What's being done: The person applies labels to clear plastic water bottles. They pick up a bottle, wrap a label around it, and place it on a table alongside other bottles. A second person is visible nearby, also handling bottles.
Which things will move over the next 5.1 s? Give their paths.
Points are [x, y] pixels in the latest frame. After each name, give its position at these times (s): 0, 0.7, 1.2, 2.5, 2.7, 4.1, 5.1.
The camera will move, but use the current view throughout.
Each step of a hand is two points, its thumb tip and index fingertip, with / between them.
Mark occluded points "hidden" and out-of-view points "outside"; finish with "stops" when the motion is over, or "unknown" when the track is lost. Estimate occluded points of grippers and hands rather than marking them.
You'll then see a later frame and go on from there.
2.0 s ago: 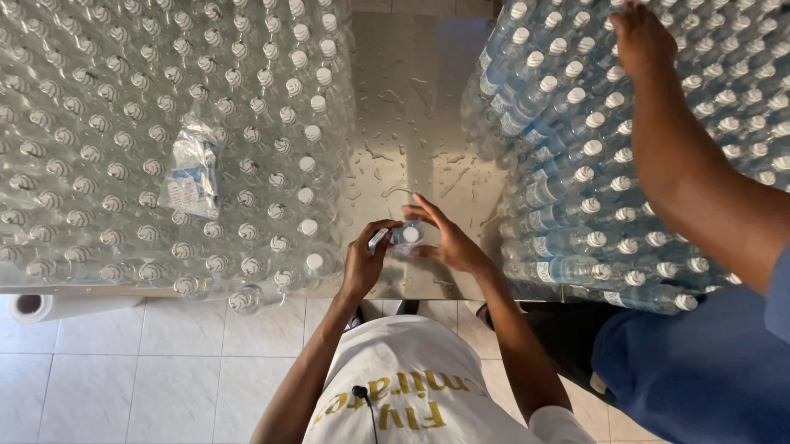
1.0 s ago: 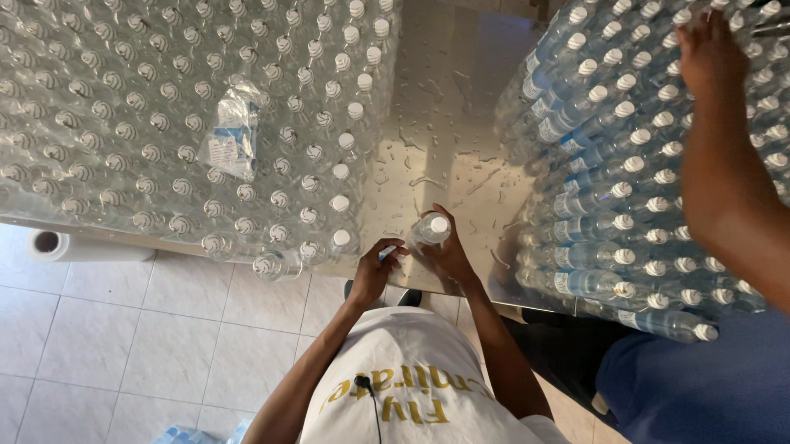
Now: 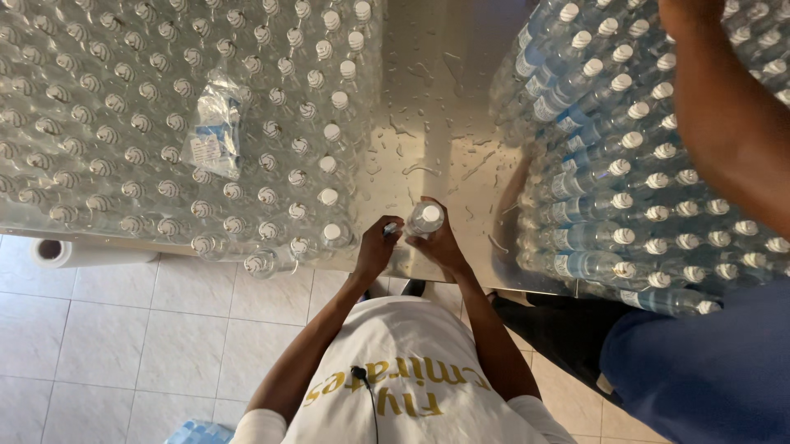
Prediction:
clear water bottle with white cap: [425, 220] [426, 222] [428, 221] [569, 116] [568, 118] stops
clear water bottle with white cap: [339, 236] [339, 236] [339, 236] [339, 236] [339, 236] [339, 236] [418, 232]
stack of blue and white labels: [389, 228] [398, 228] [392, 226] [366, 251] [368, 251] [369, 276] [371, 271]
left hand: [401, 233]/[406, 223] [409, 226]/[411, 219] [404, 233]/[405, 223] [384, 253]/[383, 244] [386, 257]/[384, 247] [381, 282]/[388, 271] [382, 255]/[396, 249]
right hand: [403, 244]/[425, 201] [408, 245]/[425, 210] [422, 232]/[444, 193] [547, 127]/[616, 105] [526, 137]/[540, 108] [378, 161]/[379, 146] [402, 251]/[439, 221]

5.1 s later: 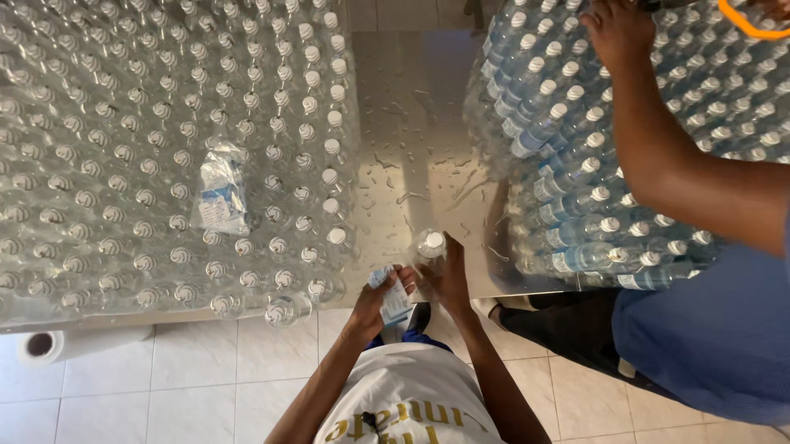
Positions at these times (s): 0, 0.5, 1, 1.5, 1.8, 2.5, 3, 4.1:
stack of blue and white labels: [390, 294] [401, 282] [402, 281] [400, 291] [390, 266] [396, 225] [401, 225] [385, 251]
blue and white sleeve label: hidden hidden hidden [425, 300] [423, 281] [432, 227] [434, 231] [420, 249]
left hand: [399, 276]/[410, 268] [388, 260]/[411, 258] [391, 256]/[409, 252] [426, 293]/[427, 283] [422, 274]/[414, 265] [422, 226]/[418, 220] [425, 228]/[423, 221] [400, 253]/[406, 245]
right hand: [416, 269]/[445, 234] [405, 280]/[414, 278] [410, 281]/[414, 274] [431, 296]/[426, 291] [444, 289]/[446, 288] [452, 241]/[452, 240] [450, 255]/[455, 251] [421, 268]/[425, 221]

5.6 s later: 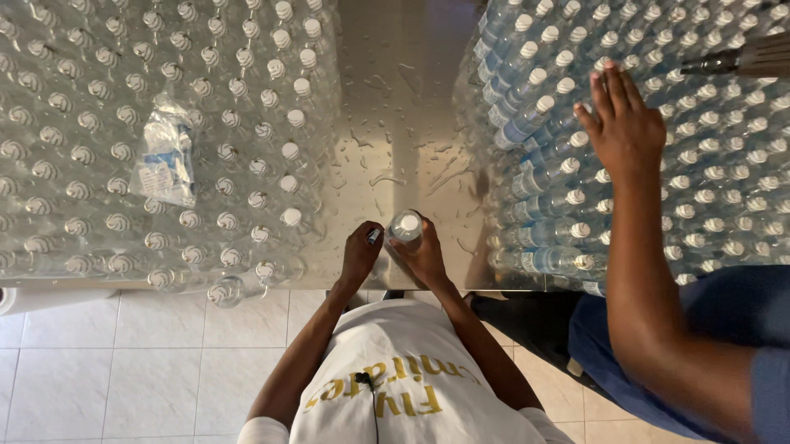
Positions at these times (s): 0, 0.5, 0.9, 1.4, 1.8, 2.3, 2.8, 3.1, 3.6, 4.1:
clear water bottle with white cap: [406, 228] [508, 156] [516, 150] stops
clear water bottle with white cap: [304, 223] [304, 223] [304, 223] [339, 232] [403, 232] stops
stack of blue and white labels: [373, 234] [338, 251] [327, 275] [329, 294] [358, 275] [359, 273] [356, 272] [364, 246] [367, 220] [376, 206]
blue and white sleeve label: [402, 236] [495, 168] [503, 159] stops
blue and white sleeve label: hidden hidden hidden hidden hidden hidden [380, 274] [386, 258] [401, 231] [404, 220]
left hand: [383, 235]/[385, 232] [350, 254]/[354, 247] [350, 282]/[347, 269] [335, 278]/[349, 266] [363, 260]/[375, 250] [345, 249]/[372, 245] [373, 263]/[384, 256] [391, 269]/[392, 251] [393, 235]/[393, 226] [399, 215]/[402, 206]
right hand: [388, 246]/[414, 217] [476, 174]/[533, 163] [341, 247]/[347, 207] [330, 253]/[346, 224] [406, 259]/[426, 241] [368, 277]/[377, 265] [390, 282]/[393, 278] [404, 268]/[403, 268] [416, 252]/[417, 250] [539, 191]/[535, 185]

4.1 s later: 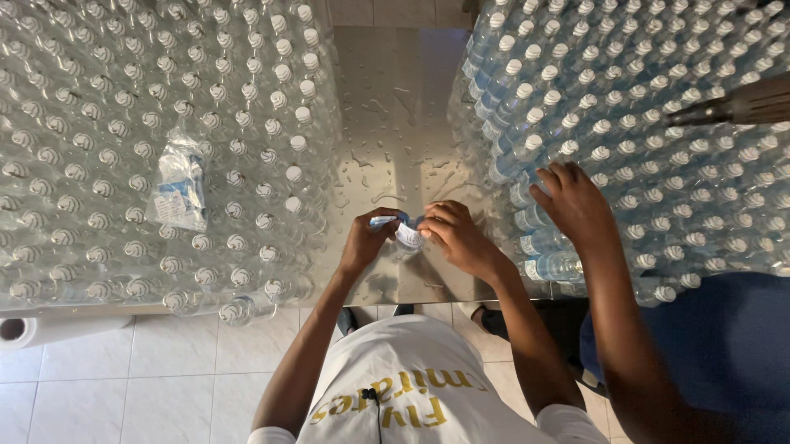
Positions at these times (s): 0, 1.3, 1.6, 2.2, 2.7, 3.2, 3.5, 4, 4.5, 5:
clear water bottle with white cap: [409, 238] [409, 243] [408, 243] [409, 244] [491, 200] [500, 194] [497, 194] [495, 190] [509, 186] [509, 186]
clear water bottle with white cap: [306, 215] [306, 215] [306, 215] [306, 215] [306, 215] [306, 215] [306, 215] [306, 215] [306, 215] [357, 236]
stack of blue and white labels: [381, 221] [344, 260] [343, 265] [347, 265] [338, 273] [314, 291] [321, 300] [324, 302] [320, 304] [338, 314]
blue and white sleeve label: [409, 233] [404, 249] [403, 249] [405, 250] [480, 209] [482, 204] [484, 202] [484, 198] [496, 195] [496, 195]
left hand: [403, 228]/[406, 220] [358, 256]/[366, 252] [358, 261]/[365, 257] [361, 264]/[371, 261] [352, 273]/[361, 270] [328, 288]/[336, 281] [334, 299]/[343, 295] [338, 300]/[346, 297] [334, 302]/[345, 295] [340, 299]/[353, 284]
right hand: [537, 197]/[532, 192] [395, 263]/[405, 228] [392, 265]/[393, 232] [393, 262]/[418, 230] [549, 220]/[540, 197] [536, 262]/[535, 261] [532, 285]/[515, 271] [522, 281]/[511, 265] [278, 260]/[277, 211] [346, 264]/[361, 234]

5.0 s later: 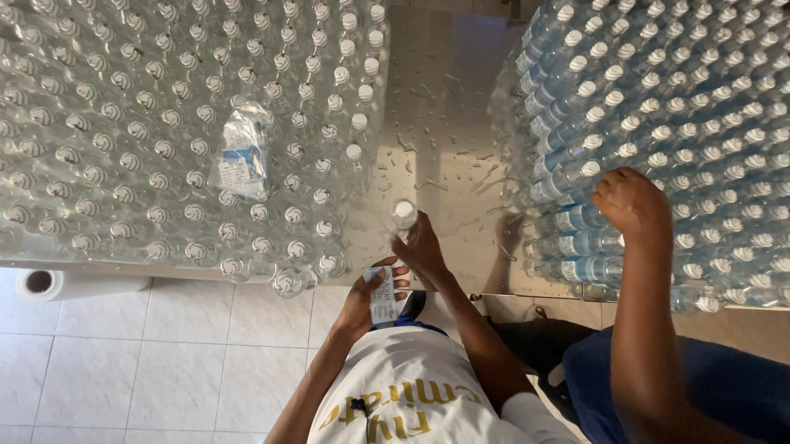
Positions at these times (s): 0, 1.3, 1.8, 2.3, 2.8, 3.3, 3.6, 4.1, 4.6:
clear water bottle with white cap: [404, 218] [438, 239] [438, 239] [438, 239] [442, 238] [439, 238] [438, 242] [448, 243] [573, 207]
stack of blue and white labels: [381, 294] [396, 271] [408, 240] [410, 218] [413, 228] [402, 236] [395, 247] [398, 256] [391, 264]
blue and white sleeve label: hidden [427, 283] [459, 255] [453, 231] [450, 237] [437, 244] [433, 248] [446, 248] [561, 214]
left hand: [386, 279]/[397, 266] [417, 272]/[418, 261] [442, 259]/[435, 241] [434, 229]/[431, 219] [429, 234]/[436, 226] [415, 240]/[420, 233] [411, 250]/[414, 245] [413, 261]/[416, 255] [408, 269]/[410, 261]
right hand: [392, 245]/[409, 216] [430, 293]/[435, 292] [466, 274]/[464, 268] [459, 246]/[455, 244] [437, 266]/[454, 213] [421, 261]/[439, 218] [420, 264]/[428, 231] [428, 256]/[455, 233] [528, 215]/[588, 213]

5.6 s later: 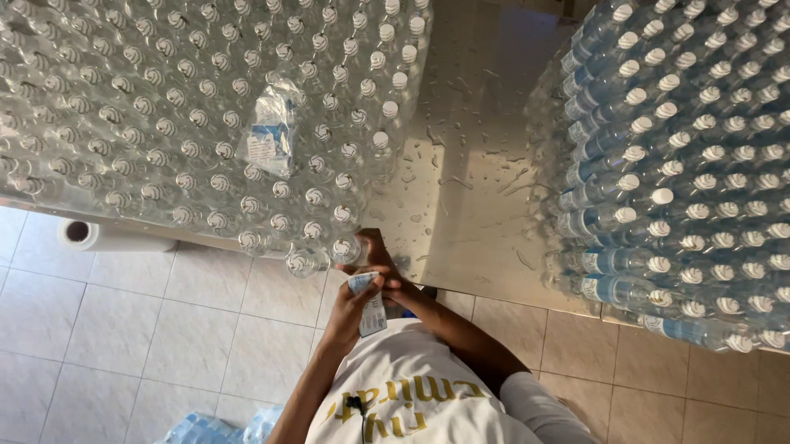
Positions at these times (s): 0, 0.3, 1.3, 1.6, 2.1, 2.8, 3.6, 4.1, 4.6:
clear water bottle with white cap: [348, 249] [418, 239] [471, 220] [471, 220] [471, 220] [466, 220] [466, 224] [561, 253] [577, 245]
stack of blue and white labels: [369, 302] [385, 293] [424, 262] [432, 240] [441, 194] [423, 214] [411, 249] [418, 257] [381, 262]
blue and white sleeve label: hidden hidden [444, 266] [456, 259] [470, 214] [457, 227] [455, 230] [541, 252] [561, 247]
left hand: [386, 285]/[390, 278] [386, 279]/[399, 263] [436, 247]/[439, 236] [456, 259]/[457, 239] [468, 206]/[465, 196] [436, 219]/[446, 212] [427, 254]/[434, 248] [434, 266]/[439, 261] [399, 269]/[404, 261]
right hand: [335, 276]/[351, 232] [404, 248]/[415, 233] [450, 267]/[451, 261] [472, 261]/[468, 256] [491, 231]/[491, 230] [458, 249]/[474, 198] [441, 253]/[475, 209] [538, 248]/[585, 252] [566, 251]/[597, 262]

